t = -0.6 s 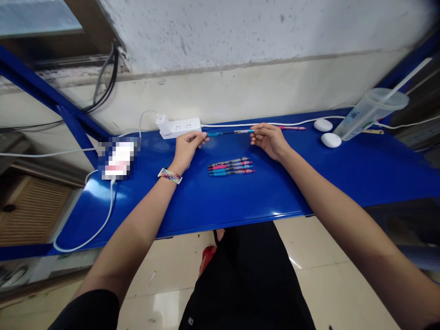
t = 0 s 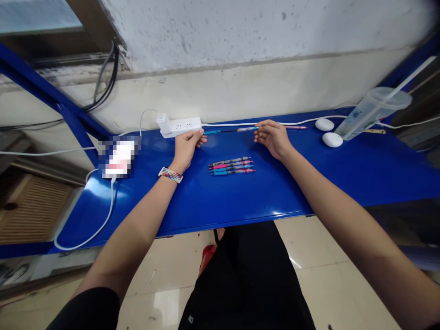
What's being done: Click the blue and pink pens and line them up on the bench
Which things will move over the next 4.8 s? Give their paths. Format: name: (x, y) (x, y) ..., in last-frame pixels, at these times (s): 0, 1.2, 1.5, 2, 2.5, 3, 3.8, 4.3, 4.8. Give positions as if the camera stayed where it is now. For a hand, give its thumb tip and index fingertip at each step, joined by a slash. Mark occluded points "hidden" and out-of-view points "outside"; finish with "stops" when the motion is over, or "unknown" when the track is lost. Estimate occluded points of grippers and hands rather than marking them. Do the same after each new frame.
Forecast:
left hand: (204, 128)/(205, 139) (202, 127)/(205, 138) (204, 128)/(206, 139) (214, 134)/(213, 146) (215, 140)/(212, 135) (214, 139)/(212, 131) (217, 140)/(218, 136) (220, 142)/(221, 141) (224, 148)/(224, 144)
right hand: (258, 131)/(258, 127) (257, 128)/(260, 126) (258, 129)/(259, 126) (246, 135)/(246, 132) (245, 134)/(246, 131) (244, 134)/(245, 132) (242, 135)/(244, 133) (243, 136)/(244, 133) (247, 130)/(242, 128)

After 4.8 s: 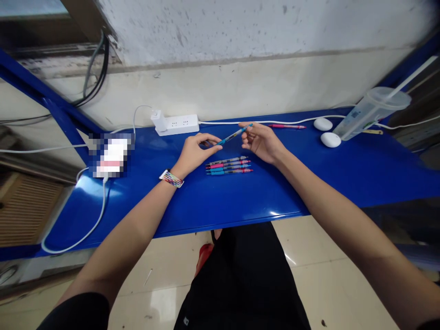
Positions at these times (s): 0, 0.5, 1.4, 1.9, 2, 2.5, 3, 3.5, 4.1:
left hand: (222, 147)/(221, 143) (223, 148)/(223, 144) (217, 140)/(217, 135) stops
right hand: (245, 129)/(240, 127) (250, 125)/(238, 129) (256, 125)/(247, 121) (253, 125)/(244, 121) (254, 124)/(244, 120) (255, 127)/(246, 121) (256, 127)/(248, 122) (256, 128)/(249, 123) (257, 125)/(246, 120)

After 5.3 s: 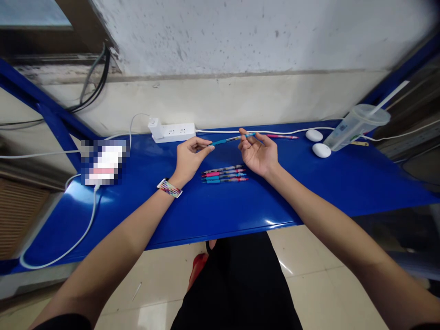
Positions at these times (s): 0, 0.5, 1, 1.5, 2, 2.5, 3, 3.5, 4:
blue click pen: (230, 139) (231, 139) (227, 140) (225, 159) (225, 166) (225, 167) stops
left hand: (215, 147)/(211, 145) (214, 148)/(211, 145) (212, 147)/(209, 145) (215, 159)/(214, 162) (215, 167)/(213, 168) (214, 166)/(213, 168) stops
right hand: (253, 134)/(242, 130) (252, 135)/(240, 133) (246, 132)/(238, 135) (236, 159)/(233, 159) (240, 163)/(236, 164) (241, 164)/(237, 166) (241, 165)/(237, 167) (235, 166)/(235, 168) (226, 189)/(232, 186)

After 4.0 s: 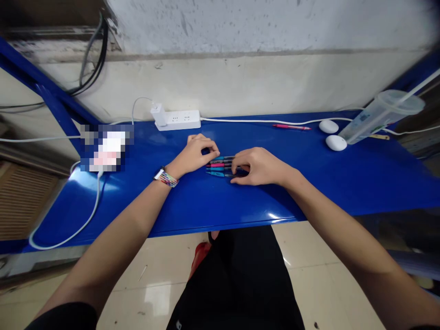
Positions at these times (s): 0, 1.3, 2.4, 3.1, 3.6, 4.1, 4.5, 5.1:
pink-topped click pen with blue grip: (228, 175) (233, 134) (232, 132) (231, 131) (232, 126) stops
left hand: (219, 153)/(217, 157) (216, 139)/(215, 138) (214, 129)/(213, 135) (208, 124)/(206, 145) (206, 130)/(207, 125) (204, 125)/(205, 131) stops
right hand: (231, 180)/(237, 178) (243, 136)/(244, 132) (244, 131)/(245, 129) (245, 132)/(247, 127) (255, 126)/(255, 124) (259, 125)/(259, 121) stops

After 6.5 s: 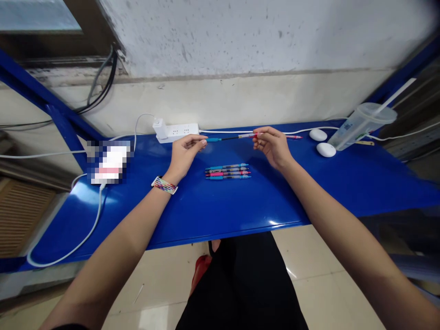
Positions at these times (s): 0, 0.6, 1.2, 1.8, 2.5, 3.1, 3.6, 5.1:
left hand: (206, 142)/(207, 139) (214, 147)/(213, 144) (211, 138)/(208, 158) (215, 147)/(213, 137) (216, 148)/(215, 146) (217, 150)/(216, 148) (214, 146)/(212, 142) (216, 142)/(213, 138)
right hand: (256, 136)/(256, 133) (246, 142)/(246, 138) (242, 144)/(242, 140) (243, 143)/(242, 140) (242, 143)/(240, 142) (242, 143)/(239, 141) (249, 136)/(234, 136) (252, 134)/(242, 134)

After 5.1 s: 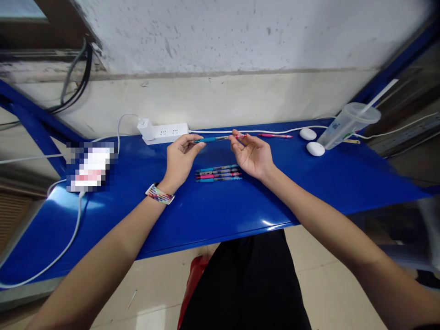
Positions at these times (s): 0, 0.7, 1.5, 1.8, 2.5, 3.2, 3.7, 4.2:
pink-topped click pen with blue grip: (217, 138) (218, 138) (220, 138) (219, 139) (220, 139) (222, 139) (222, 138) (220, 157)
left hand: (205, 144)/(202, 140) (206, 145)/(203, 139) (207, 145)/(205, 140) (206, 145)/(204, 139) (207, 145)/(205, 140) (208, 146)/(206, 141) (208, 147)/(205, 142) (210, 155)/(209, 157)
right hand: (242, 135)/(232, 135) (243, 135)/(231, 133) (245, 135)/(232, 133) (243, 135)/(232, 133) (244, 134)/(230, 134) (245, 134)/(233, 133) (243, 130)/(228, 133) (230, 156)/(226, 157)

